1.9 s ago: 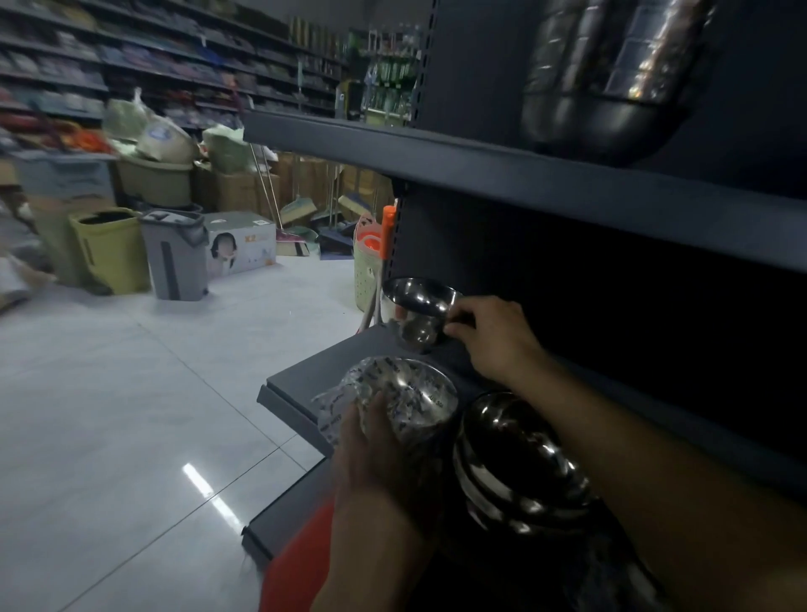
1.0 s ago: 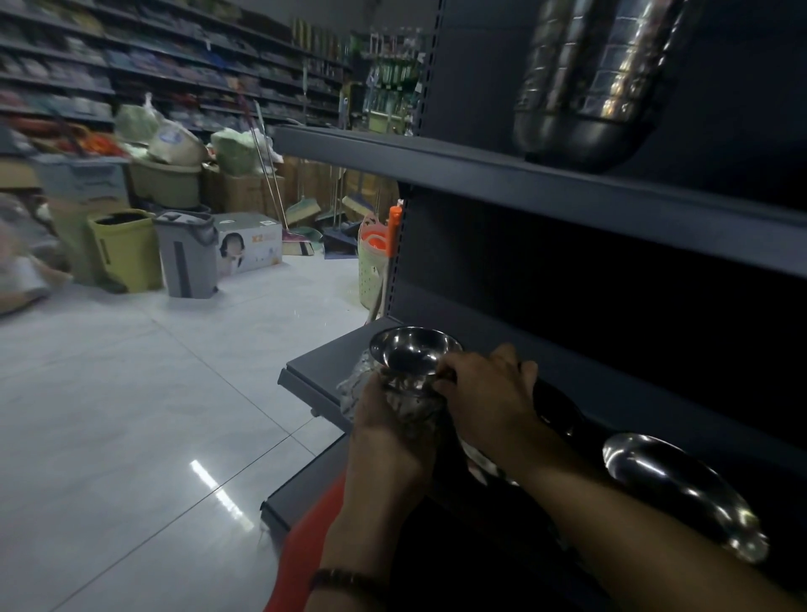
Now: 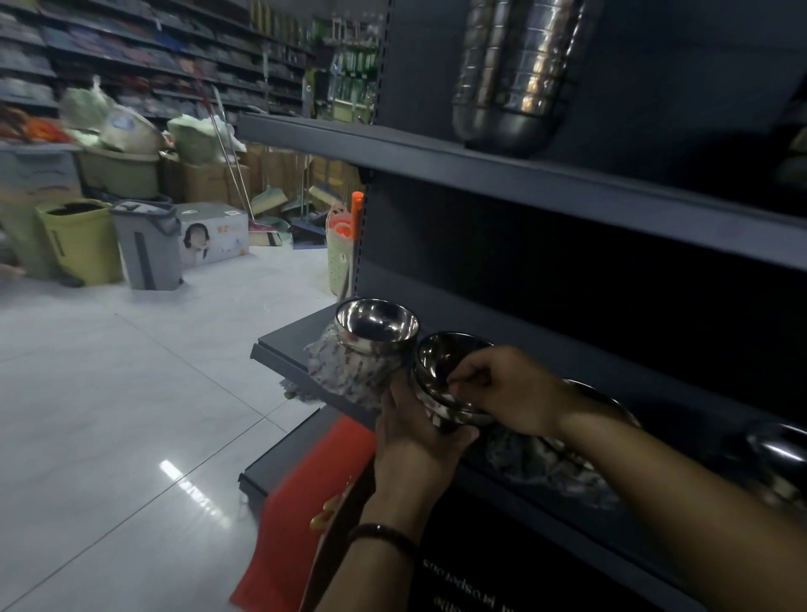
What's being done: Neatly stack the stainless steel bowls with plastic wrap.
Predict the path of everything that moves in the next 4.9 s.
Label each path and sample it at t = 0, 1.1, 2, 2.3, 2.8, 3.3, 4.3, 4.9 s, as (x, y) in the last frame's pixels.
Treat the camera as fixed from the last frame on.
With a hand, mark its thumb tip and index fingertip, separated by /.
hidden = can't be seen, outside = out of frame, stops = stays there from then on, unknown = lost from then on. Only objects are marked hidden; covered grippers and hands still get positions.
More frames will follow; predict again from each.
left hand: (479, 435)/(421, 371) (486, 429)/(427, 379) (480, 431)/(419, 394) (443, 425)/(403, 375) (368, 375)/(357, 322) (372, 363)/(365, 327) (484, 459)/(479, 378) (440, 478)/(482, 390)
right hand: (448, 390)/(449, 390) (459, 403)/(462, 404) (491, 409)/(483, 408) (484, 408)/(480, 371) (453, 416)/(477, 382) (440, 409)/(457, 380) (586, 493)/(617, 433) (557, 485)/(575, 442)

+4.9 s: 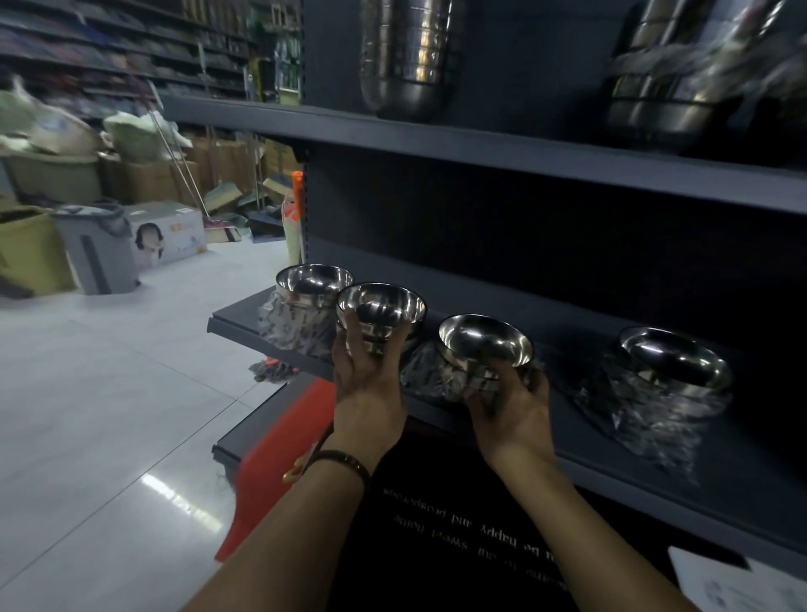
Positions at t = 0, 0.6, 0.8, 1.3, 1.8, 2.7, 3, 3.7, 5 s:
short bowl stack with loose plastic wrap: (480, 358) (465, 358) (464, 358) (445, 355) stops
medium bowl stack in plastic wrap: (662, 394) (662, 394) (662, 394) (662, 394) (646, 388) (587, 387) (571, 384) (545, 381) (516, 354)
left hand: (375, 399)/(402, 321) (383, 402)/(399, 322) (390, 399)/(397, 321) (556, 433)/(575, 362) (650, 430)/(714, 368) (600, 412)/(629, 373) (591, 387)/(603, 382) (549, 386)/(580, 368) outside
right hand: (468, 390)/(482, 355) (446, 401)/(469, 348) (454, 412)/(480, 345) (601, 446)/(651, 376) (702, 454)/(776, 392) (622, 462)/(693, 385) (612, 466)/(677, 385) (581, 457)/(650, 376) outside

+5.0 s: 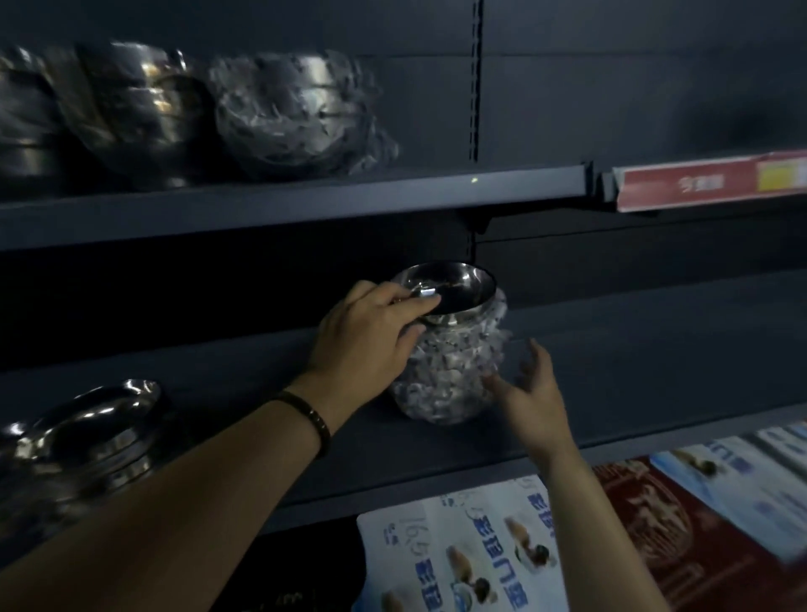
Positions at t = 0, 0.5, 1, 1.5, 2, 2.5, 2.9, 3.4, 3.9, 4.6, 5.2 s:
large bowl stack in patterned plastic wrap: (446, 343) (446, 345) (395, 362) (330, 384) (251, 403) (214, 415) (222, 413) (213, 414) (202, 416) (192, 415) (192, 415)
steel bowls fully covered in plastic wrap: (296, 116) (296, 116) (296, 116) (296, 116) (296, 116) (296, 116) (296, 116) (296, 116) (296, 116) (296, 116) (283, 94)
stack of rounded steel bowls: (136, 116) (136, 116) (136, 116) (136, 116) (136, 116) (136, 116) (136, 116) (136, 116) (136, 116) (136, 116) (132, 73)
left hand: (418, 324)/(431, 292) (423, 329)/(437, 309) (368, 341)/(383, 322) (295, 362)/(314, 343) (202, 381)/(226, 355) (156, 393)/(183, 365) (167, 409)/(183, 363) (125, 425)/(155, 356) (85, 460)/(108, 370) outside outside
right hand: (481, 369)/(528, 337) (450, 403)/(477, 351) (378, 442)/(439, 368) (296, 486)/(366, 391) (208, 525)/(282, 412) (146, 578)/(226, 447) (215, 512)/(306, 405) (180, 558)/(265, 427) (235, 533)/(271, 433) outside/(4, 125) outside

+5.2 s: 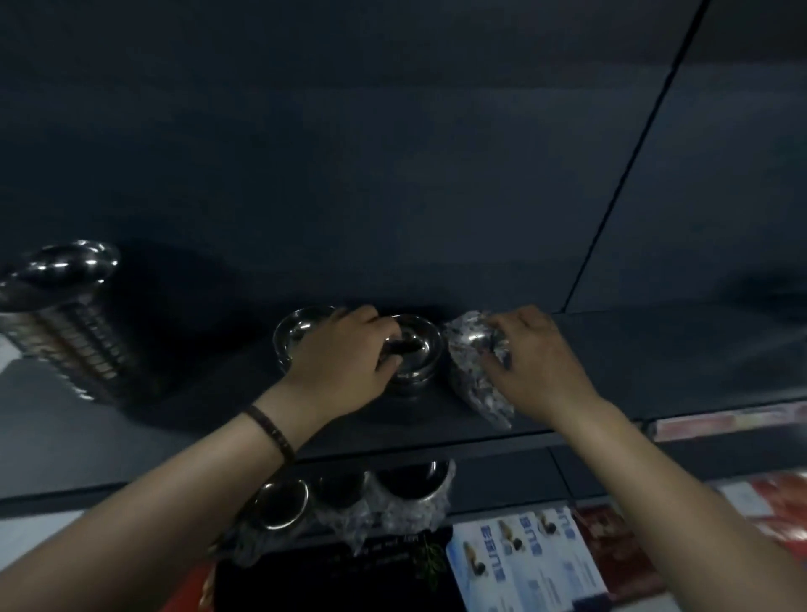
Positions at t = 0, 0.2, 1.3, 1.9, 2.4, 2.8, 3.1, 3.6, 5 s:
steel bowls fully covered in plastic wrap: (483, 357) (483, 361) (494, 379) (503, 387) (503, 382) (512, 384) stops
stack of rounded steel bowls: (406, 352) (403, 352) (408, 375) (415, 384) (420, 386) (421, 387) (424, 389) (425, 388) (424, 381)
steel bowl stack with a band of plastic wrap: (306, 341) (306, 341) (306, 341) (306, 341) (306, 341) (319, 347) (321, 350) (322, 355) (335, 383)
left hand: (398, 357)/(396, 334) (401, 371)/(398, 347) (399, 420)/(409, 408) (413, 432)/(423, 418) (433, 410)/(431, 392) (317, 374)/(321, 357) (306, 385)/(314, 366) (308, 389)/(317, 377) (322, 408)/(324, 394)
right hand: (484, 354)/(489, 324) (496, 369)/(508, 342) (542, 432)/(512, 414) (548, 465)/(518, 419) (524, 426)/(530, 394) (426, 439)/(424, 406) (429, 454)/(421, 426) (434, 456)/(423, 425) (401, 432)/(406, 396)

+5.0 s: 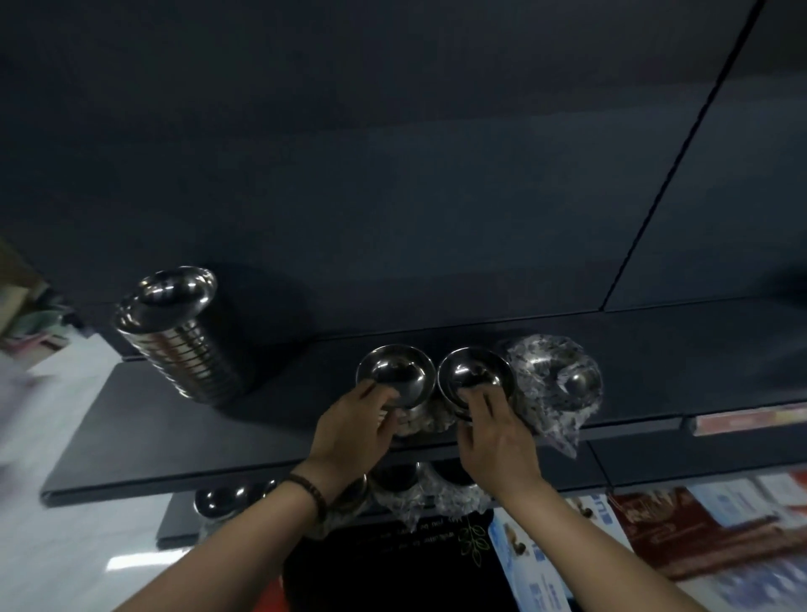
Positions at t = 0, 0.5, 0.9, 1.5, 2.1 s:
tall stack of steel bowls: (185, 336) (185, 336) (185, 336) (190, 333) (271, 366)
left hand: (397, 409)/(398, 397) (207, 404)/(215, 404) (99, 329)/(157, 352) (112, 311)/(184, 342) (198, 341)/(257, 377)
right hand: (462, 428)/(465, 396) (289, 380)/(290, 383) (215, 320)/(215, 355) (214, 308)/(195, 348) (305, 350)/(273, 377)

